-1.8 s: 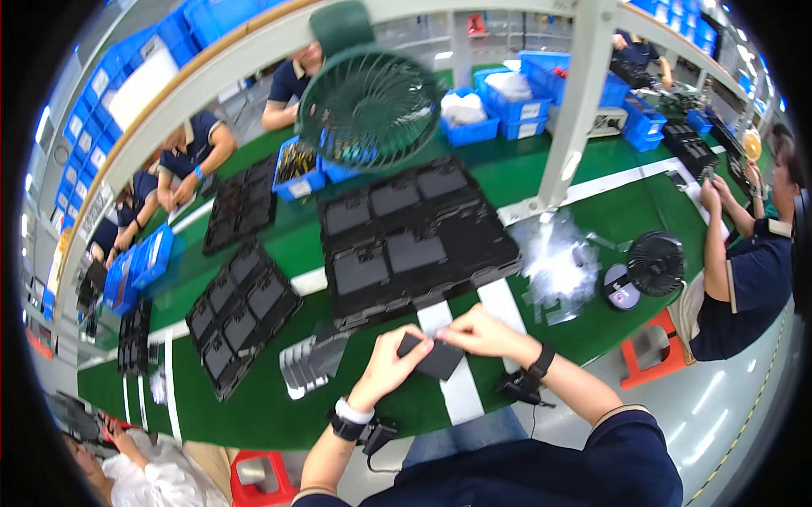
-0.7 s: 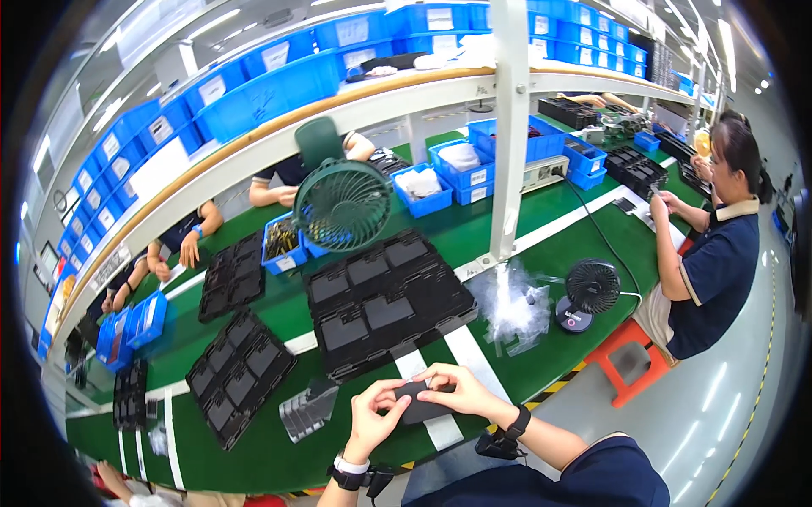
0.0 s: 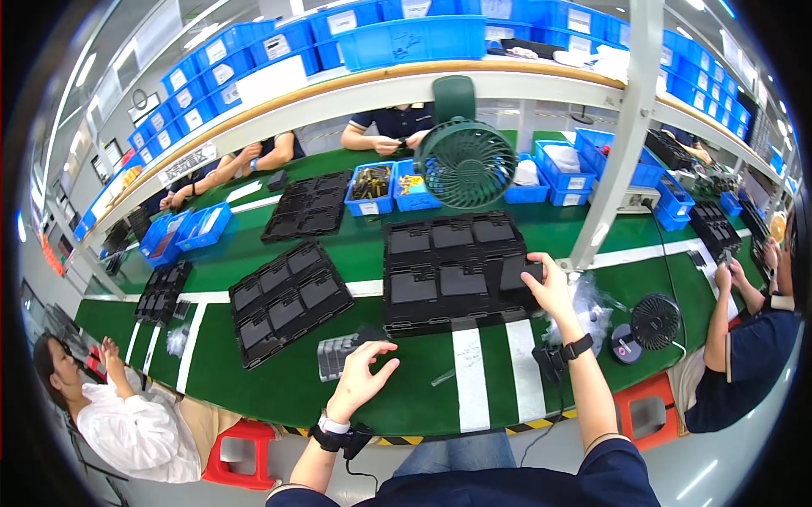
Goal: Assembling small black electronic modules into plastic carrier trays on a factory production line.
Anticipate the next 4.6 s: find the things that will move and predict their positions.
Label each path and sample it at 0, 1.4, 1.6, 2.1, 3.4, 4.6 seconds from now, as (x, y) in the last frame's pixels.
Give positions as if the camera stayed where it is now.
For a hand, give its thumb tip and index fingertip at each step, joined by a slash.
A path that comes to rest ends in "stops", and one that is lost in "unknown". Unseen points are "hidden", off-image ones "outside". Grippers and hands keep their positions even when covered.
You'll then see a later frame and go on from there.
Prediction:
clear film sheet with black stickers: (370, 340) (376, 347) (375, 347) (369, 340) (456, 330) (466, 358)
left hand: (396, 363)/(395, 346) (376, 347)/(365, 336) (374, 345)/(363, 335) (366, 342)/(358, 329) (448, 337)/(446, 319) (468, 362)/(475, 345)
right hand: (524, 278)/(530, 259) (461, 380)/(468, 369) (453, 388)/(456, 373) (460, 384)/(464, 380) (472, 335)/(473, 318) (561, 326)/(562, 321)

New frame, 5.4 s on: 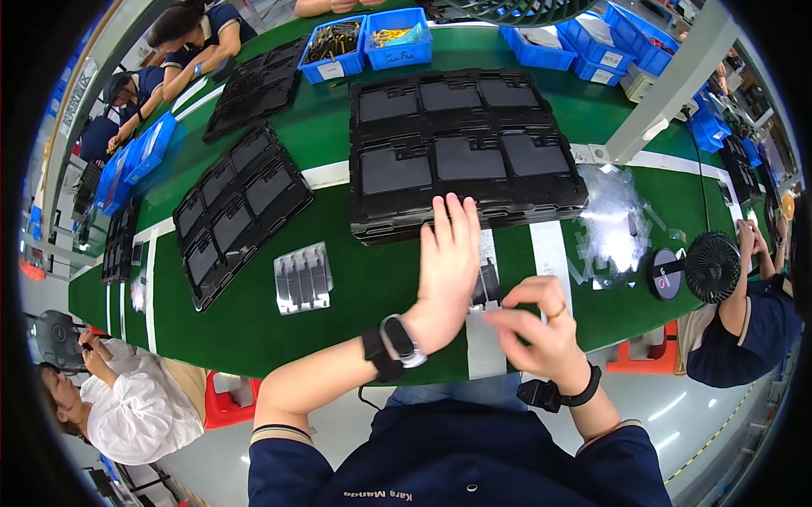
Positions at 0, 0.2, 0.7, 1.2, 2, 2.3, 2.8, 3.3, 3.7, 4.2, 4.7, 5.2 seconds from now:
right hand: (501, 326)/(492, 316) (467, 354)/(441, 349) (452, 358)/(430, 351) (457, 352)/(434, 341) (461, 350)/(431, 333) (454, 350)/(423, 334) (458, 353)/(433, 334) (447, 351)/(416, 336) (456, 341)/(431, 320) (492, 247)/(483, 216) (430, 349)/(406, 345) (430, 349)/(411, 342)

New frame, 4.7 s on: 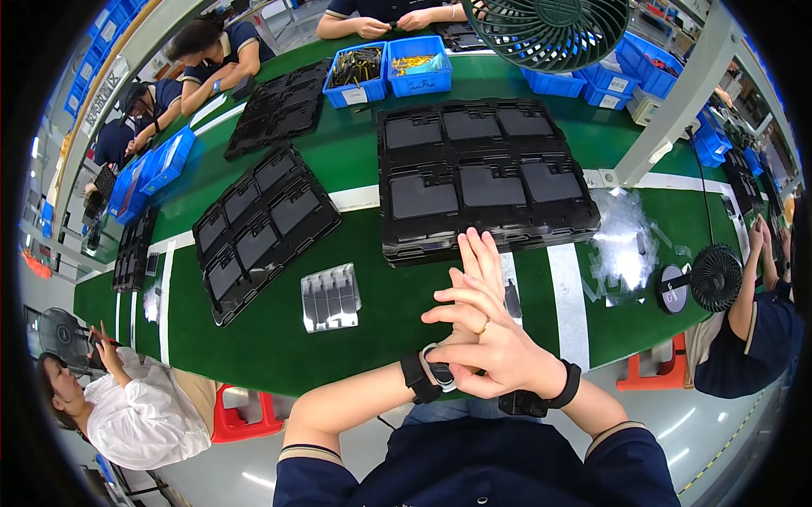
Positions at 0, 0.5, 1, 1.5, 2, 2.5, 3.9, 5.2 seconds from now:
flat black module: (492, 185) (492, 185) (492, 185) (492, 185) (487, 187) (495, 207) (480, 272) (536, 334)
clear film sheet with black stickers: (511, 300) (511, 300) (502, 306) (495, 310) (491, 312) (480, 326) stops
left hand: (472, 278)/(481, 235) (472, 282)/(480, 239) (477, 286)/(483, 241) (485, 282)/(487, 239) (484, 300)/(484, 286) (480, 279)/(472, 269) (465, 267)/(465, 257) (485, 325)/(491, 305)
right hand: (457, 365)/(435, 361) (457, 366)/(440, 359) (464, 359)/(448, 353) (481, 329)/(463, 310) (498, 199)/(512, 175) (503, 223)/(511, 212) (490, 268)/(490, 260) (527, 358)/(524, 325)

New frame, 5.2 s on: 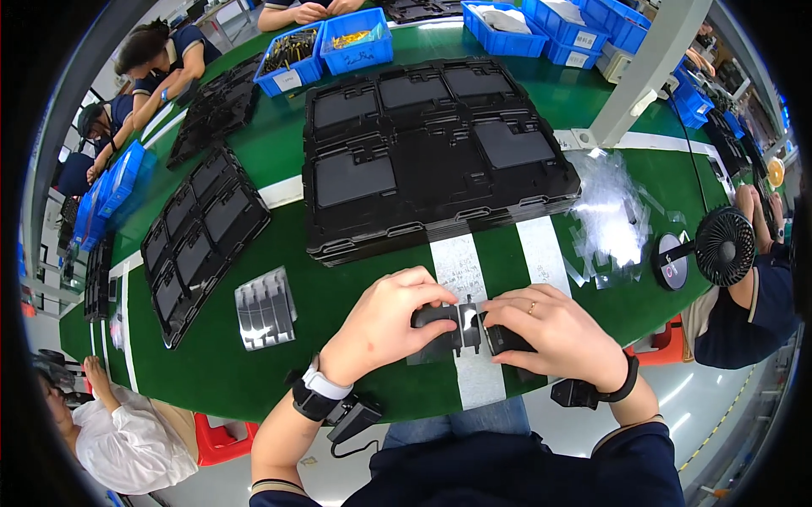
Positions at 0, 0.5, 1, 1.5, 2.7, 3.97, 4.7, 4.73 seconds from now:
flat black module: (510, 332) (509, 342) (509, 344) (520, 311) (453, 287) (439, 272) (430, 281) (431, 279)
clear film sheet with black stickers: (447, 330) (448, 343) (449, 346) (486, 295) (432, 213) (433, 220) (433, 248) (434, 242)
left hand: (448, 325)/(451, 300) (457, 344)/(455, 315) (459, 345)/(456, 317) (473, 352)/(467, 348) (432, 303)/(428, 269) (419, 278)/(416, 268) (416, 276)/(414, 255) (417, 273)/(413, 249)
right hand: (502, 361)/(493, 323) (513, 389)/(494, 339) (511, 389)/(494, 340) (506, 373)/(514, 300) (475, 254)/(473, 259) (451, 283)/(444, 267) (441, 291)/(431, 273) (441, 286)/(430, 266)

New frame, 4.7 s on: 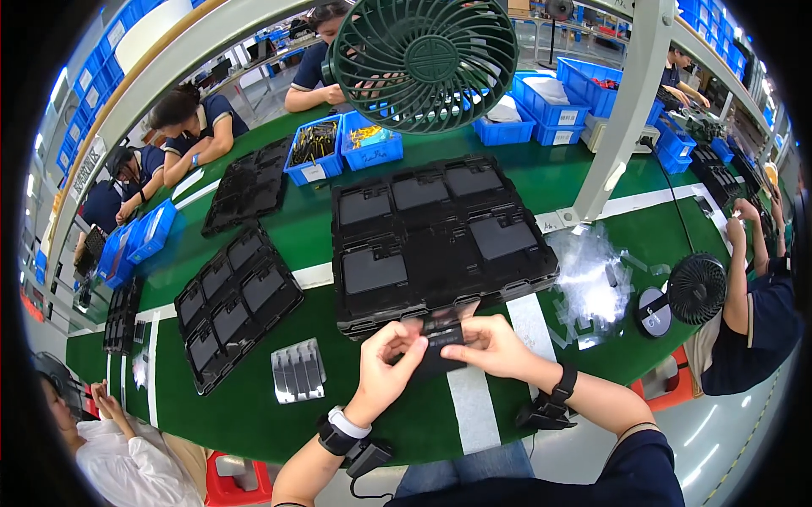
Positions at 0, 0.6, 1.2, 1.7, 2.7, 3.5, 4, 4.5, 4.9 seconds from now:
flat black module: (438, 349) (401, 338) (422, 343) (423, 348) (442, 377) (446, 327) (477, 262) (446, 261) (439, 253)
clear film sheet with black stickers: (440, 319) (435, 305) (429, 387) (429, 387) (429, 387) (429, 387) (433, 380) (436, 378) (436, 361)
left hand: (427, 344)/(424, 325) (398, 324)/(390, 310) (414, 333)/(402, 313) (413, 333)/(397, 330) (438, 354)/(437, 339) (422, 344)/(405, 302) (435, 385)/(449, 360) (442, 380)/(443, 352) (447, 363)/(433, 346)
right hand: (446, 354)/(438, 338) (463, 332)/(469, 338) (457, 345)/(444, 316) (460, 347)/(448, 324) (465, 360)/(443, 355) (460, 336)/(455, 296) (494, 280)/(501, 254) (469, 316)/(468, 270) (466, 341)/(451, 296)

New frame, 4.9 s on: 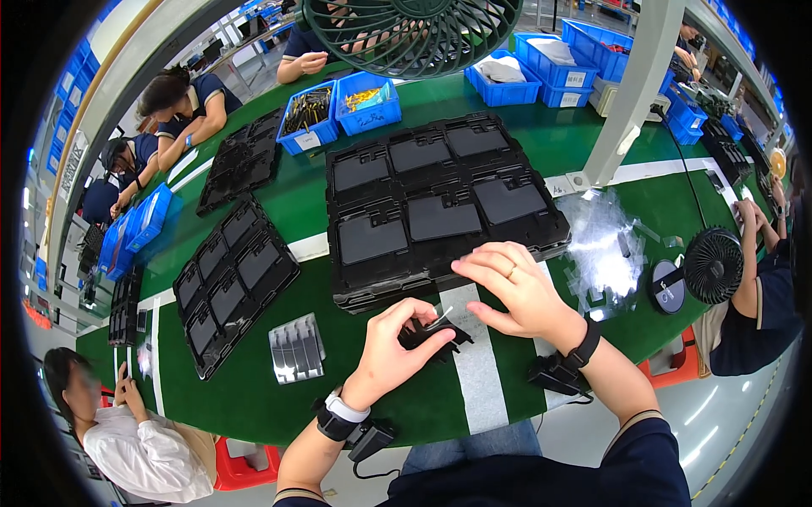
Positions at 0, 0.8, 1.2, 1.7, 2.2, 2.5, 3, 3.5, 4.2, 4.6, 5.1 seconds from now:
flat black module: (373, 236) (373, 236) (373, 236) (373, 236) (373, 236) (373, 236) (373, 236) (372, 236) (409, 303) (435, 315) (429, 315)
clear film sheet with black stickers: (439, 336) (442, 334) (445, 342) (435, 322) (434, 324) (446, 346) (439, 355) (446, 366) stops
left hand: (451, 336)/(436, 319) (453, 333)/(437, 316) (457, 336)/(441, 322) (447, 317)/(429, 299) (442, 323)/(438, 312) (457, 354)/(450, 317) (444, 354)/(436, 337) (461, 354)/(452, 342) (396, 306)/(367, 282) (428, 318)/(423, 305) (414, 315)/(411, 307)
right hand: (471, 313)/(453, 265) (466, 284)/(467, 230) (449, 273)/(455, 224) (468, 296)/(459, 273) (451, 321)/(449, 311) (611, 190)/(606, 200) (445, 251)/(441, 219) (390, 258)/(391, 220) (432, 313)/(440, 294) (449, 310)/(449, 299) (444, 308)/(447, 299)

